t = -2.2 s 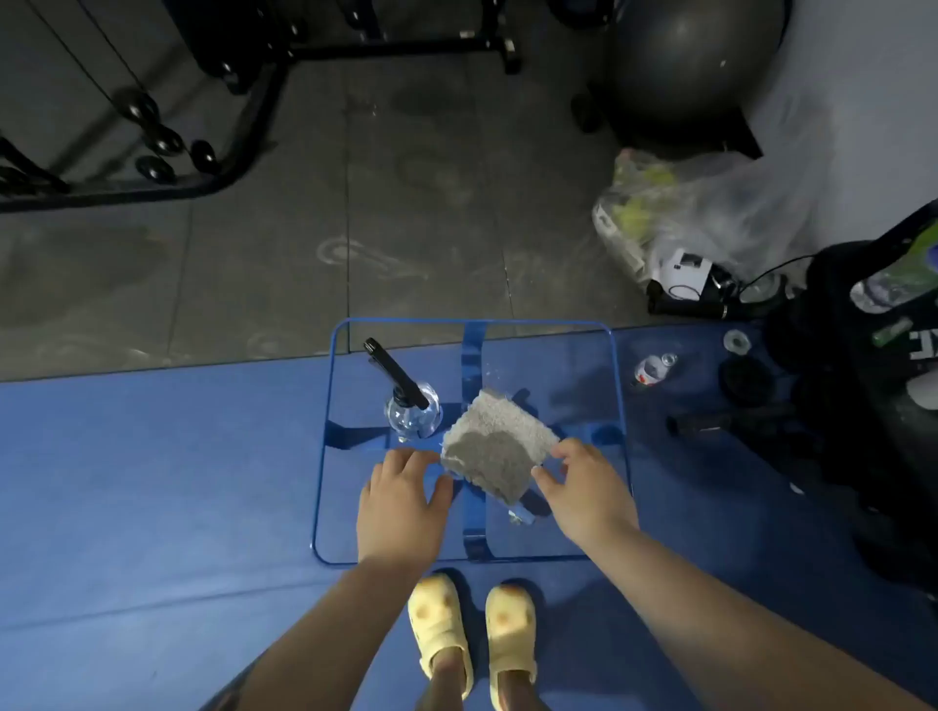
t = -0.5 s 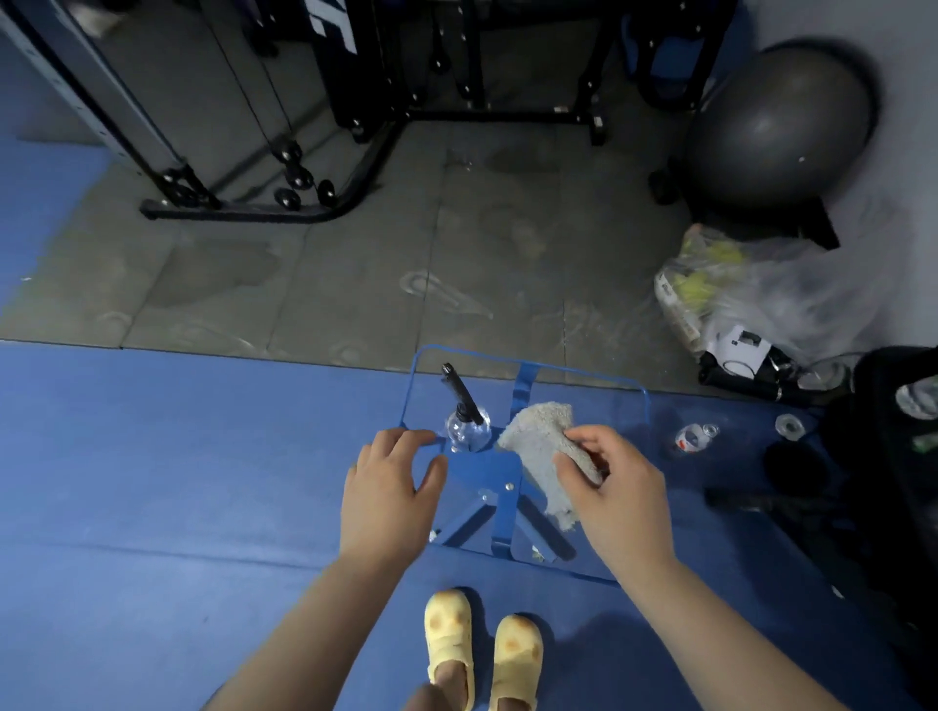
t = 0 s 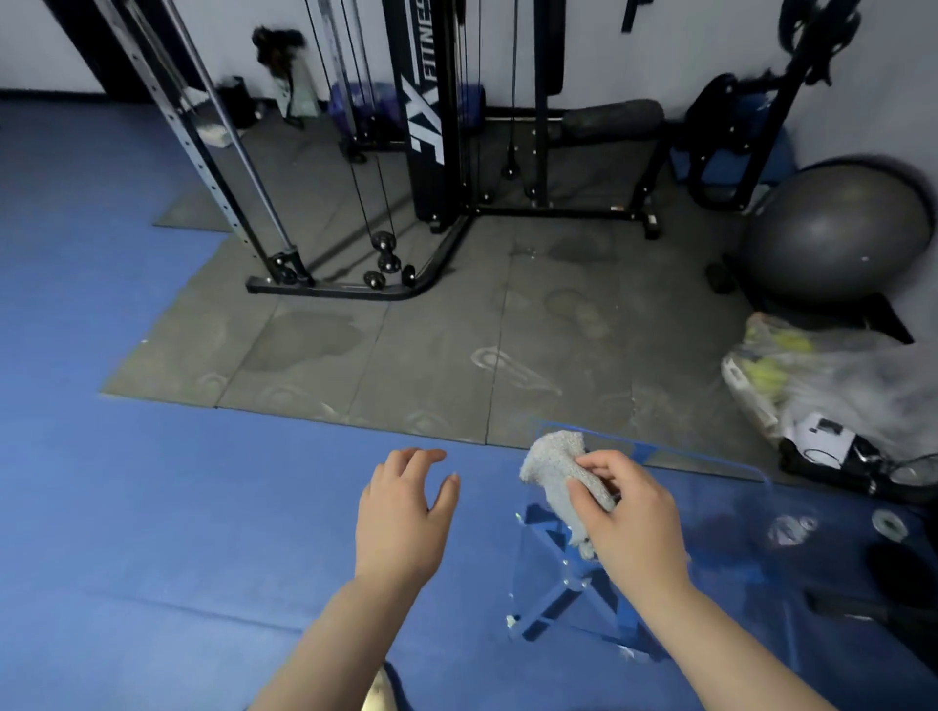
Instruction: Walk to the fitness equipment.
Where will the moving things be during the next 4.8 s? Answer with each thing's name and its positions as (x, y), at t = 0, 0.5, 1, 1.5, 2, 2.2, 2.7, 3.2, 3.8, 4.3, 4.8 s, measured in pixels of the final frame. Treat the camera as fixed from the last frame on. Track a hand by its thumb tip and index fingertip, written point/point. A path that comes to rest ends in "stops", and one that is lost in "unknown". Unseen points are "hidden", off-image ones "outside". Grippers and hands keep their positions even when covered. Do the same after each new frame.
gray cleaning rag: (564, 481) (450, 364) (517, 220) (573, 113) (670, 79) (712, 55) (730, 24) (731, 19) (699, 2) (678, 12) (669, 39)
left hand: (451, 471)/(445, 448) (355, 343)/(361, 332) (455, 200)/(458, 196) (532, 109)/(535, 109) (631, 81)/(631, 81) (670, 59)/(667, 60) (692, 36)/(685, 37) (698, 19)/(690, 21) outside (656, 4)/(646, 9) (650, 58)/(640, 64)
right hand: (574, 484)/(577, 469) (461, 358)/(469, 348) (524, 218)/(527, 210) (583, 113)/(586, 107) (681, 74)/(683, 70) (721, 50)/(724, 45) (739, 15)/(739, 11) (738, 8)/(737, 5) outside outside (674, 40)/(671, 31)

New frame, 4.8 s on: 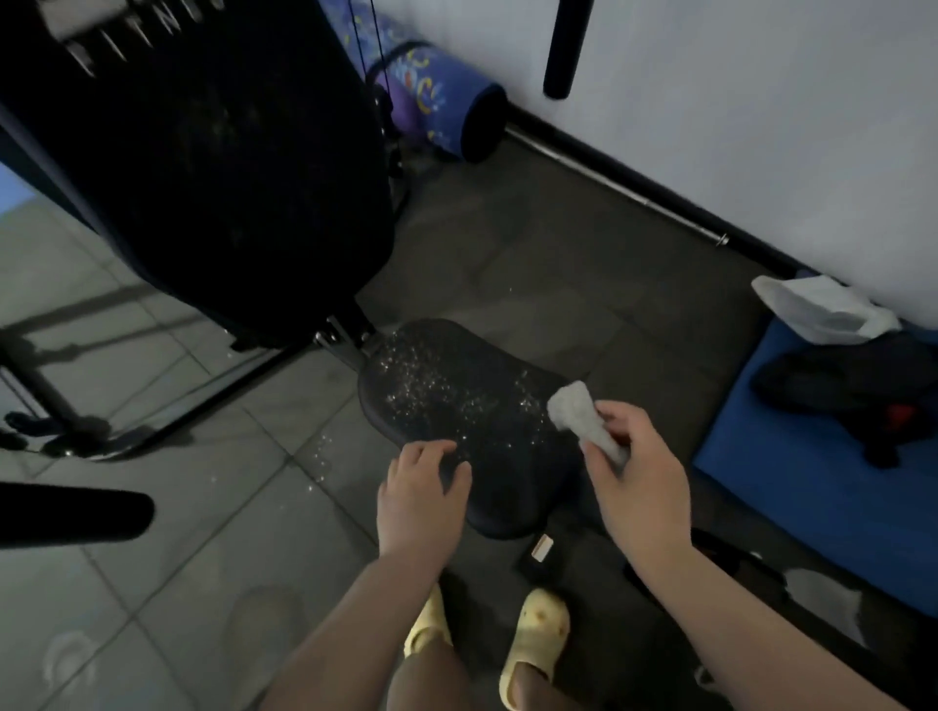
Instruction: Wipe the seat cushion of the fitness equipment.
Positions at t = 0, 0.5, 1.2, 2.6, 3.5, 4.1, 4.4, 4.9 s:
gray cleaning rag: (583, 419) (478, 496) (510, 498) (549, 420) (551, 376) (508, 453) (499, 395) (491, 389)
left hand: (462, 459)/(452, 437) (448, 477)/(436, 449) (455, 465)/(438, 439) (516, 479)/(430, 454) (515, 481)/(426, 444) (504, 497)/(427, 452) (502, 493)/(422, 446) (502, 494)/(408, 461)
right hand: (583, 444)/(591, 409) (494, 522)/(477, 492) (489, 531)/(482, 494) (546, 440)/(550, 413) (552, 389)/(555, 374) (512, 474)/(496, 447) (506, 409)/(496, 388) (496, 400)/(488, 381)

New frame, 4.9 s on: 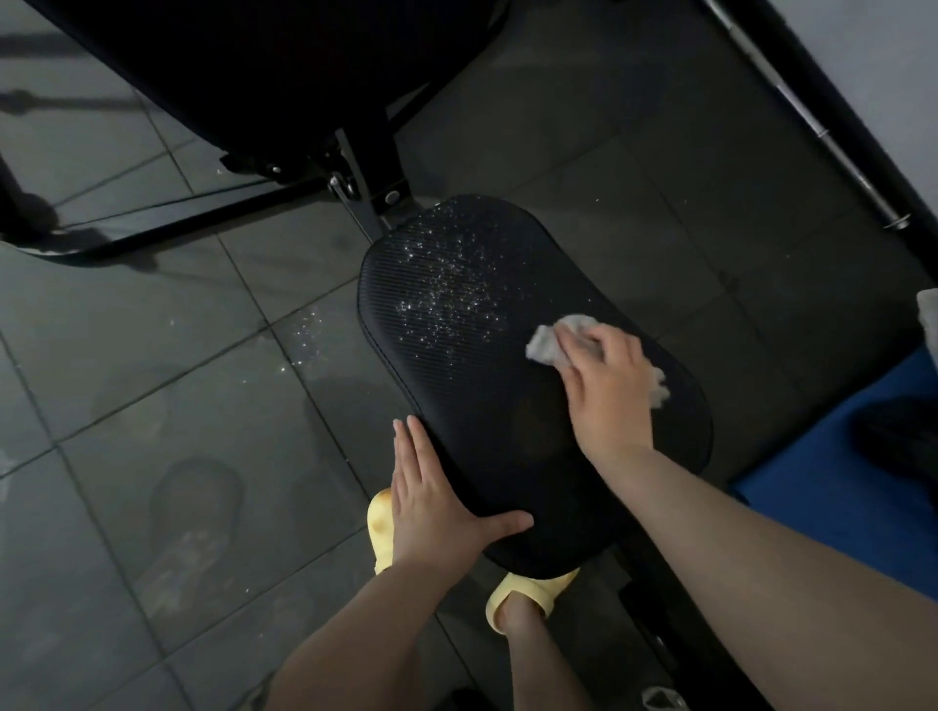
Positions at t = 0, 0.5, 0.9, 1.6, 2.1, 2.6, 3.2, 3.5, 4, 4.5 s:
gray cleaning rag: (566, 342) (592, 339) (602, 300) (522, 373) (483, 363) (441, 356) (435, 307) (565, 285) (490, 284) (474, 275)
left hand: (534, 516)/(404, 412) (512, 448)/(438, 384) (493, 415)/(433, 381) (486, 434)/(420, 390) (490, 440)/(403, 392) (493, 432)/(390, 374) (472, 402)/(396, 349) (451, 344)/(392, 314) stops
right hand: (567, 363)/(565, 328) (595, 361)/(602, 328) (605, 318)/(613, 299) (534, 387)/(527, 370) (486, 373)/(478, 366) (450, 372)/(439, 358) (452, 322)/(431, 292) (555, 310)/(570, 277) (503, 297)/(496, 274) (484, 291)/(477, 267)

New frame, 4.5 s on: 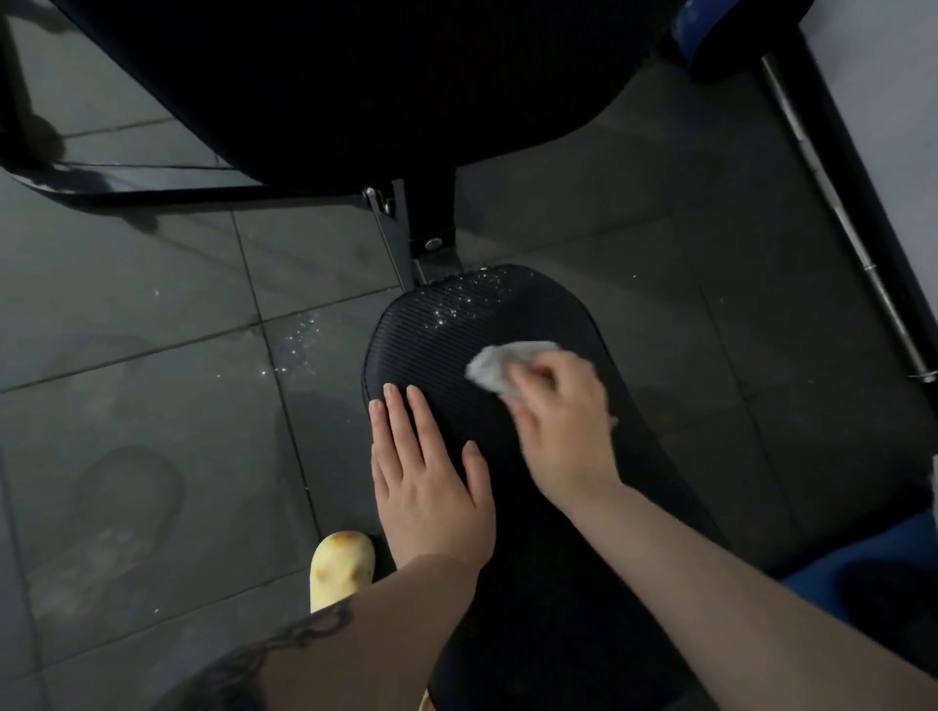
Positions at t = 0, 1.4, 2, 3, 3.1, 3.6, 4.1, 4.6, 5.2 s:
gray cleaning rag: (509, 367) (496, 255) (453, 355) (357, 394) (387, 322) (508, 298) (574, 295) (615, 352) (743, 555)
left hand: (463, 444)/(406, 390) (462, 445)/(406, 391) (461, 444)/(385, 404) (466, 521)/(367, 480) (468, 519)/(384, 462) (481, 462)/(450, 397) (521, 430)/(515, 368) (556, 472)/(577, 419) (588, 591)/(611, 523)
right hand: (517, 389)/(513, 357) (514, 254)/(517, 245) (462, 371)/(442, 345) (371, 387)/(354, 384) (404, 320)/(390, 313) (524, 321)/(508, 295) (585, 305)/(570, 286) (625, 363)/(604, 361) (744, 567)/(727, 547)

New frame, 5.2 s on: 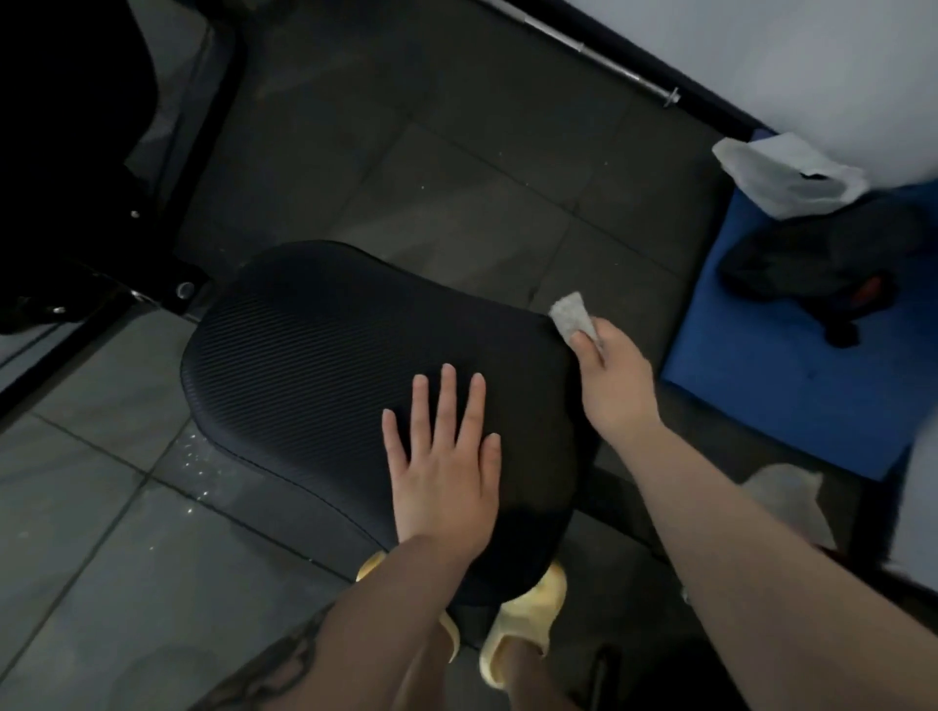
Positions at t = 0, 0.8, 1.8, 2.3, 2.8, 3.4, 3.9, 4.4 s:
gray cleaning rag: (575, 321) (602, 442) (604, 461) (496, 429) (315, 278) (176, 373) (270, 376) (306, 487)
left hand: (488, 434)/(471, 377) (487, 489)/(471, 424) (489, 491)/(468, 426) (421, 475)/(363, 434) (406, 474)/(346, 437) (414, 483)/(356, 445) (254, 448)/(204, 410) (233, 450)/(219, 392)
right hand: (577, 328)/(565, 324) (600, 448)/(615, 419) (592, 480)/(595, 453) (485, 470)/(458, 431) (317, 297)/(314, 255) (187, 362)/(186, 365) (304, 392)/(259, 382) (331, 526)/(314, 520)

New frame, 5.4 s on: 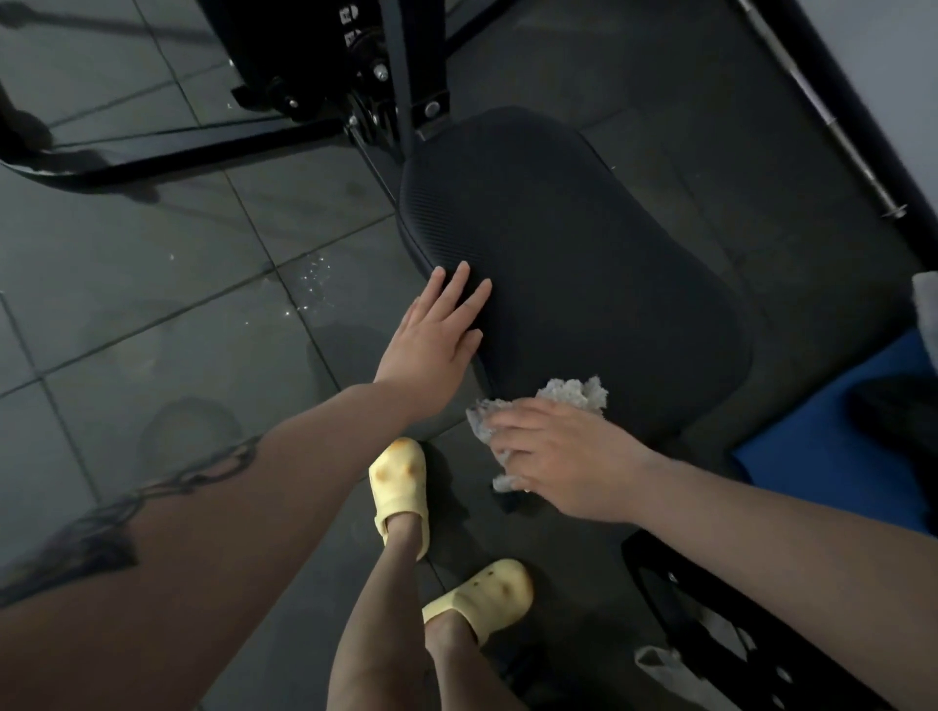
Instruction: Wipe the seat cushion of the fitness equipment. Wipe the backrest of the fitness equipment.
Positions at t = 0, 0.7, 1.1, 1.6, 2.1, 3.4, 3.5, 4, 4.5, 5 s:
gray cleaning rag: (531, 416) (672, 448) (616, 505) (772, 279) hidden hidden hidden hidden hidden hidden
left hand: (476, 325)/(486, 274) (535, 379)/(513, 321) (541, 409)/(525, 334) (597, 288)/(608, 237) unknown
right hand: (515, 472)/(511, 461) (683, 447)/(683, 428) (636, 465)/(628, 460) (774, 289)/(773, 228) unknown

